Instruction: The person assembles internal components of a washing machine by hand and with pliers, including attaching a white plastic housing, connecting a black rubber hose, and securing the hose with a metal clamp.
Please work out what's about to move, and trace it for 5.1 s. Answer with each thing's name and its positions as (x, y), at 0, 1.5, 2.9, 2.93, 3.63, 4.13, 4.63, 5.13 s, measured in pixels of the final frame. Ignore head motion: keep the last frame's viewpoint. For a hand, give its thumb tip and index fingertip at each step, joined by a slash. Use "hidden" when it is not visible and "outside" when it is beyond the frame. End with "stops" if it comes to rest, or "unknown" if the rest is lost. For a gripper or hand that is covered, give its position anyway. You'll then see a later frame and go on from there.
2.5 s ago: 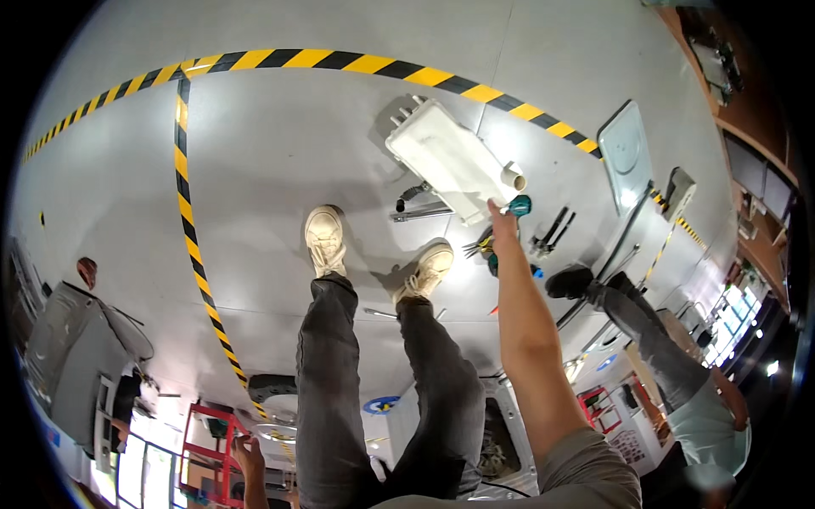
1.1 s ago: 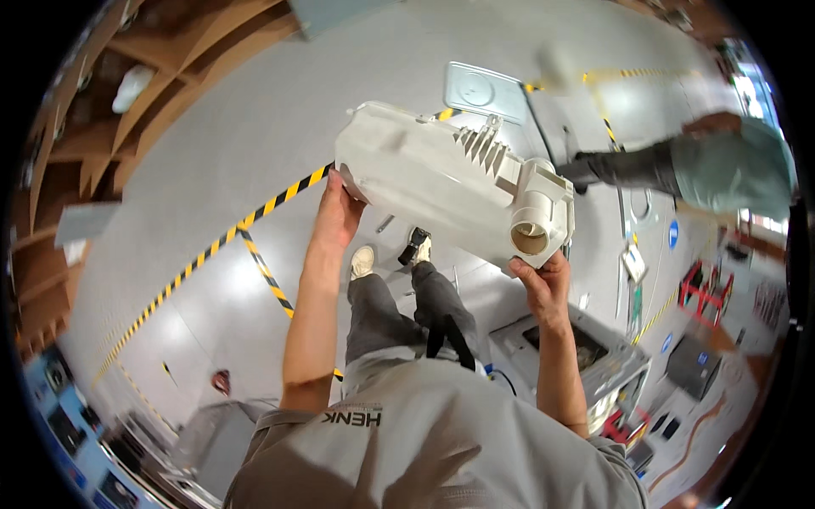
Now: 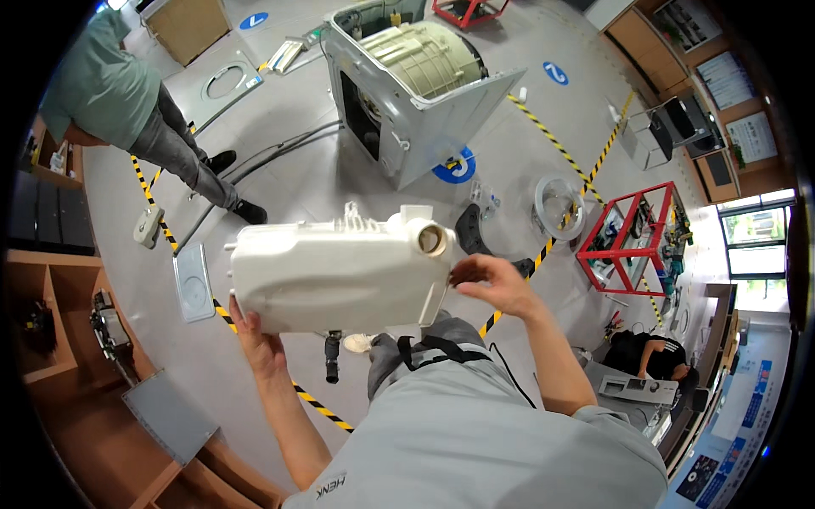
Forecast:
white plastic detergent dispenser housing: (341, 274) (321, 107) (452, 30) (451, 30) (424, 53) (377, 104) (318, 161) (355, 186)
left hand: (249, 313)/(237, 286) (261, 99)/(255, 119) (404, 18)/(376, 35) (403, 18)/(374, 34) (371, 66)/(360, 82) (330, 137)/(330, 153) (248, 235)/(259, 233) (261, 265)/(264, 278)
right hand: (461, 290)/(455, 275) (539, 133)/(536, 139) (540, 44)/(532, 50) (539, 44)/(531, 50) (505, 52)/(495, 56) (447, 79)/(442, 80) (338, 136)/(348, 136) (344, 168)/(367, 164)

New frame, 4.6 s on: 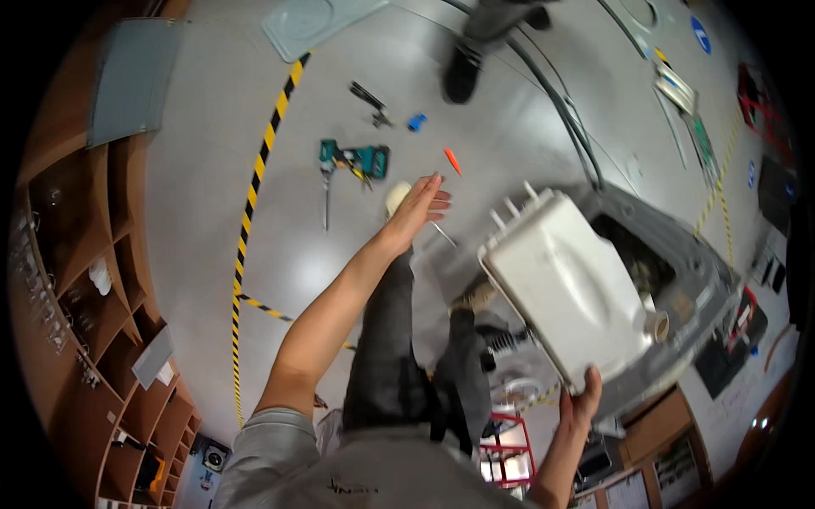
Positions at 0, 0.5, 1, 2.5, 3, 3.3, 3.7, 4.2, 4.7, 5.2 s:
white plastic detergent dispenser housing: (568, 290) (519, 260) (527, 284) (590, 480) (651, 446) (656, 419) (672, 396) (680, 381) stops
water inlet valve with two black hoses: (374, 108) (373, 106) (399, 121) (609, 431) (628, 415) (616, 431) (609, 436) (607, 439) (609, 432) (634, 437)
left hand: (437, 183)/(443, 184) (385, 106)/(369, 113) (403, 129)/(405, 127) (621, 409)/(615, 414) (644, 388)/(638, 394) (633, 405)/(624, 410) (622, 414)/(613, 418) (617, 417)/(609, 421) (623, 406)/(616, 410) (645, 413)/(644, 417)
right hand: (593, 371)/(592, 355) (553, 339)/(555, 345) (548, 377)/(554, 369) (553, 498)/(555, 487) (620, 456)/(623, 444) (634, 429)/(635, 417) (661, 400)/(662, 390) (676, 384)/(675, 369) (675, 401)/(676, 394) (628, 450)/(635, 436)

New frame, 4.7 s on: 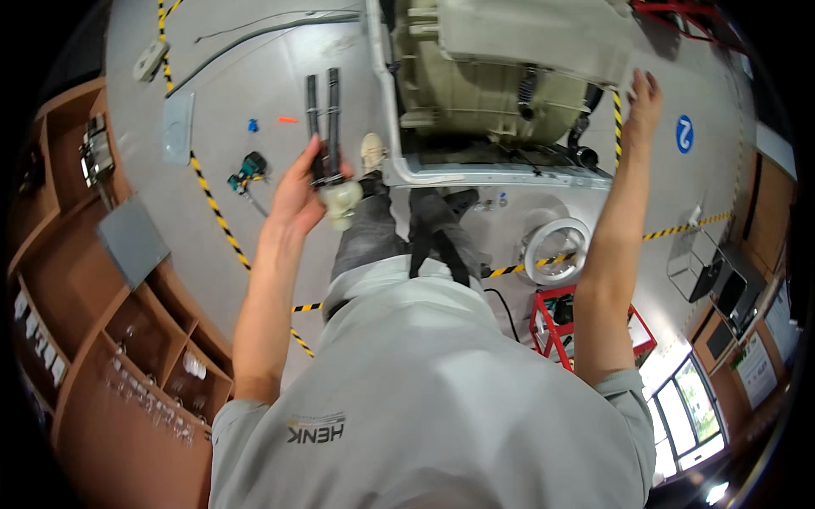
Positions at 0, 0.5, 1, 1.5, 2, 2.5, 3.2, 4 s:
water inlet valve with two black hoses: (331, 176) (390, 144) (465, 120) (492, 125) (494, 186) (484, 202) (442, 191) (431, 180)
left hand: (314, 139)/(337, 148) (365, 106)/(401, 110) (419, 92)/(475, 134) (461, 139)/(476, 155) (487, 237)/(479, 207) (424, 156)/(429, 151) (440, 170)/(454, 169) (427, 151)/(442, 157)
right hand: (630, 72)/(638, 71) (435, 174)/(436, 144) (519, 139)/(510, 145) (531, 163)/(520, 161) (499, 223)/(520, 181) (521, 217)/(507, 200) (476, 208)/(455, 192) (447, 208)/(449, 182)

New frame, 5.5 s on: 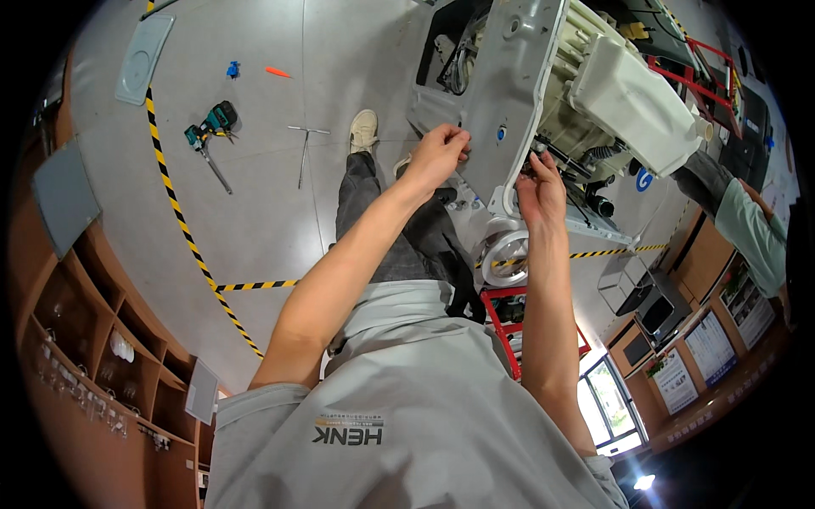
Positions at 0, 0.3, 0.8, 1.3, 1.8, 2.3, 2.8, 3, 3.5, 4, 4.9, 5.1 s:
white plastic detergent dispenser housing: (633, 104) (633, 104) (633, 104) (633, 104) (633, 104) (625, 125) (627, 128) (638, 122) (648, 110) (633, 110) (651, 210) (640, 215)
water inlet valve with two black hoses: (548, 151) (551, 149) (552, 153) (530, 147) (506, 139) (495, 128) (494, 129) (502, 132) stops
left hand: (466, 134)/(470, 139) (474, 135)/(476, 140) (496, 126)/(494, 123) (485, 122)/(482, 123) (474, 116)/(471, 119) (460, 112)/(458, 115) (465, 113)/(462, 115) stops
right hand: (533, 156)/(539, 146) (538, 153)/(539, 144) (529, 153)/(529, 139) (523, 168)/(519, 150) (597, 173)/(593, 164) (587, 153)/(584, 139) (607, 159)/(599, 144) (617, 162)/(608, 148) (625, 143)/(607, 141) (636, 126)/(616, 124) (642, 236)/(637, 227) (630, 240)/(623, 230)

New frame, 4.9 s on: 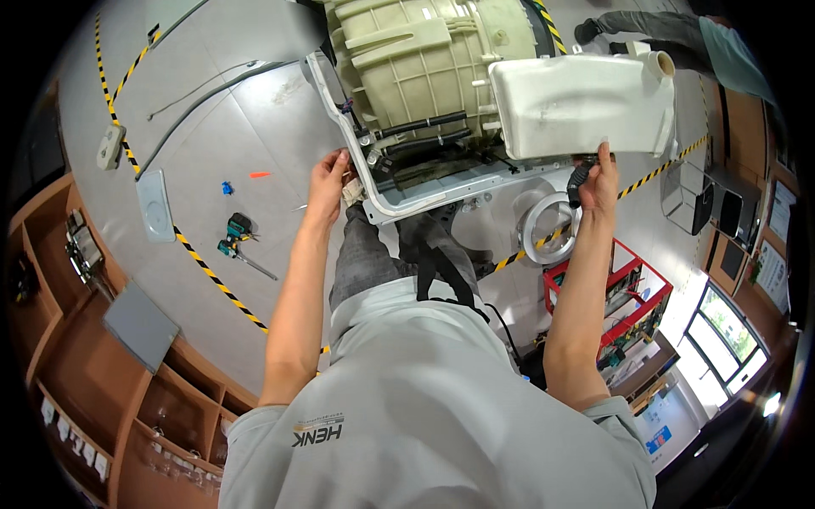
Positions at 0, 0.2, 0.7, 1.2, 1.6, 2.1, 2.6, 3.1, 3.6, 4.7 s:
white plastic detergent dispenser housing: (581, 106) (573, 120) (566, 104) (574, 96) (578, 99) (666, 119) (655, 233) (635, 252) (655, 132) (682, 266)
water inlet valve with two black hoses: (392, 143) (392, 142) (387, 143) (386, 140) (381, 144) (380, 142) (372, 142) (364, 142) (356, 142) (377, 139)
left hand: (345, 151)/(353, 150) (343, 152)/(351, 151) (340, 154)/(346, 151) (337, 156)/(345, 155) (334, 157)/(341, 154) (326, 154)/(330, 151) (350, 138)/(352, 128) (346, 145)/(351, 138) (320, 154)/(327, 150) (326, 154)/(330, 151)
right hand: (604, 141)/(597, 134) (594, 154)/(586, 148) (582, 139)/(581, 134) (579, 140)/(582, 130) (576, 141)/(581, 129) (600, 160)/(627, 153) (574, 211)/(609, 217) (566, 223)/(587, 227) (571, 174)/(605, 169) (626, 233)/(626, 215)

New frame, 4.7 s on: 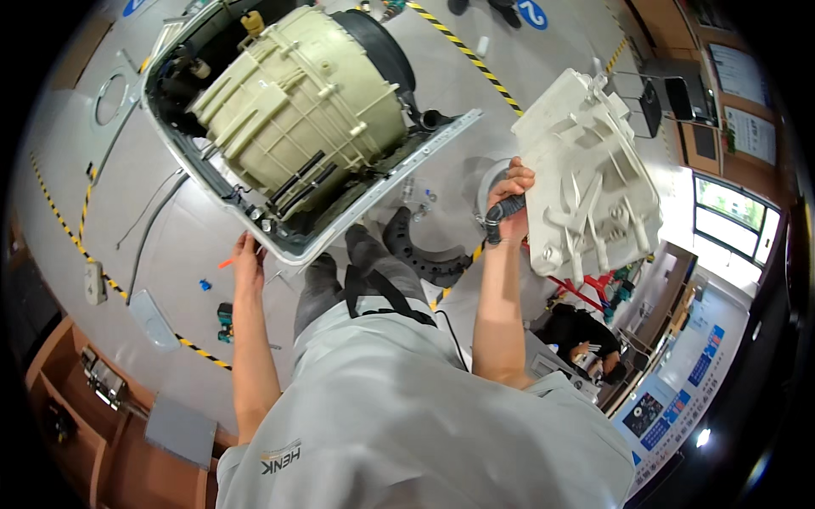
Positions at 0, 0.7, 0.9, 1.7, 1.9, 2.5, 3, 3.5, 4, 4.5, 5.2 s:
white plastic detergent dispenser housing: (586, 178) (517, 211) (496, 188) (522, 206) (506, 190) (363, 60) (338, 70) (339, 80) (335, 83) (332, 78) (367, 81)
left hand: (249, 232)/(253, 228) (247, 227)/(251, 223) (247, 224)/(252, 220) (254, 217)/(260, 217) (253, 218)/(259, 217) (249, 229)/(256, 225) (255, 228)/(263, 224) (257, 228)/(264, 224) (260, 227)/(268, 223) (262, 226)/(270, 222) (257, 229)/(262, 226)
right hand: (531, 175)/(519, 159) (530, 232)/(513, 205) (524, 240)/(525, 208) (531, 257)/(542, 241) (521, 241)/(533, 225) (416, 81)/(408, 72) (376, 79)/(378, 73) (378, 86)/(384, 91) (335, 72)/(369, 81) (301, 65)/(385, 67) (373, 85)/(396, 69)

